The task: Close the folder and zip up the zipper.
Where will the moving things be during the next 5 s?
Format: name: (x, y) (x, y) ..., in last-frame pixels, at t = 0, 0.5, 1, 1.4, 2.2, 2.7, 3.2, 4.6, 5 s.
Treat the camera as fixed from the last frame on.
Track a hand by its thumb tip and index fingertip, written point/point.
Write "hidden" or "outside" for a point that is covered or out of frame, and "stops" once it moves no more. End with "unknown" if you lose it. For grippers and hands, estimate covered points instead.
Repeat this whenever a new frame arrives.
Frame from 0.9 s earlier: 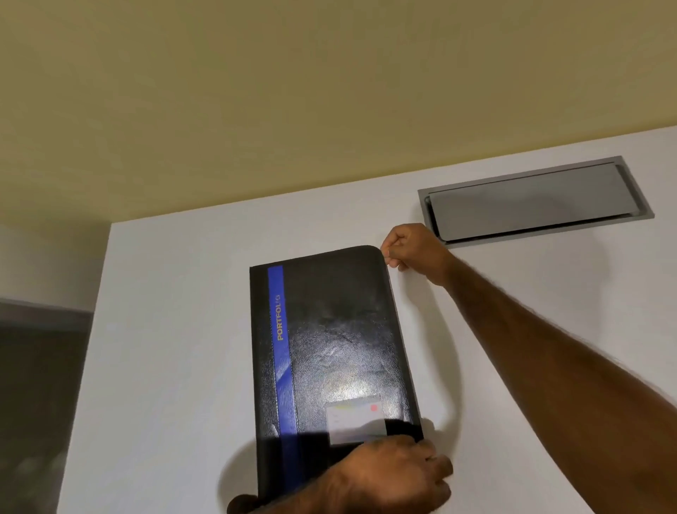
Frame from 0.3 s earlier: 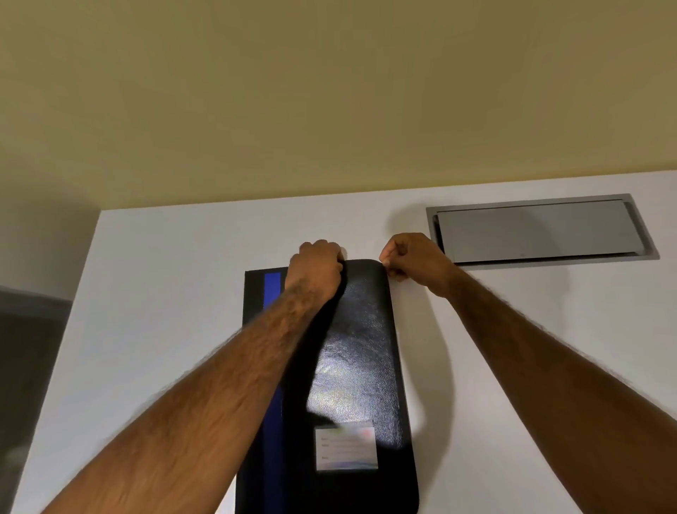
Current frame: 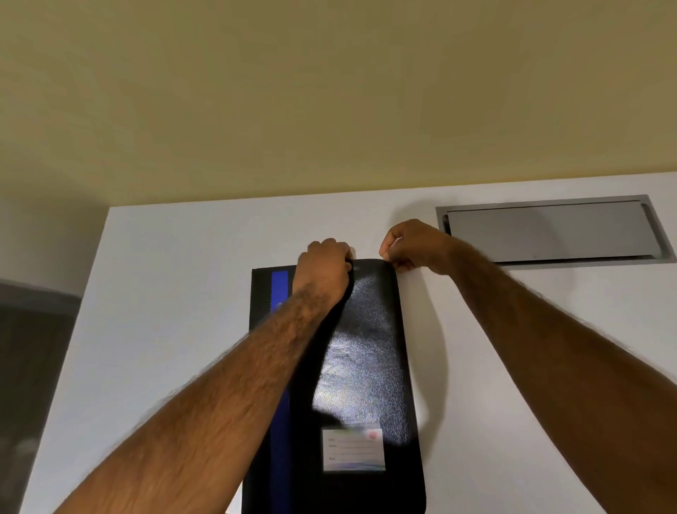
black portfolio folder with blue stripe: (330, 376) (333, 380) (327, 379) (328, 380) (330, 385) (327, 385) (328, 381) (327, 350) (335, 308)
left hand: (342, 260)/(349, 261) (352, 259)/(356, 260) (359, 251)/(356, 260) (367, 257)/(355, 257) (362, 261)/(352, 259) (290, 261)/(277, 258) (250, 266)/(240, 270) (257, 358)/(265, 350) (267, 320)/(273, 303)
right hand: (389, 259)/(387, 257) (369, 244)/(369, 238) (380, 265)/(376, 265) (378, 270)/(374, 255) (378, 283)/(384, 282) (384, 281)/(401, 282) (381, 281)/(386, 281) (405, 355)/(401, 345) (410, 312)/(406, 309)

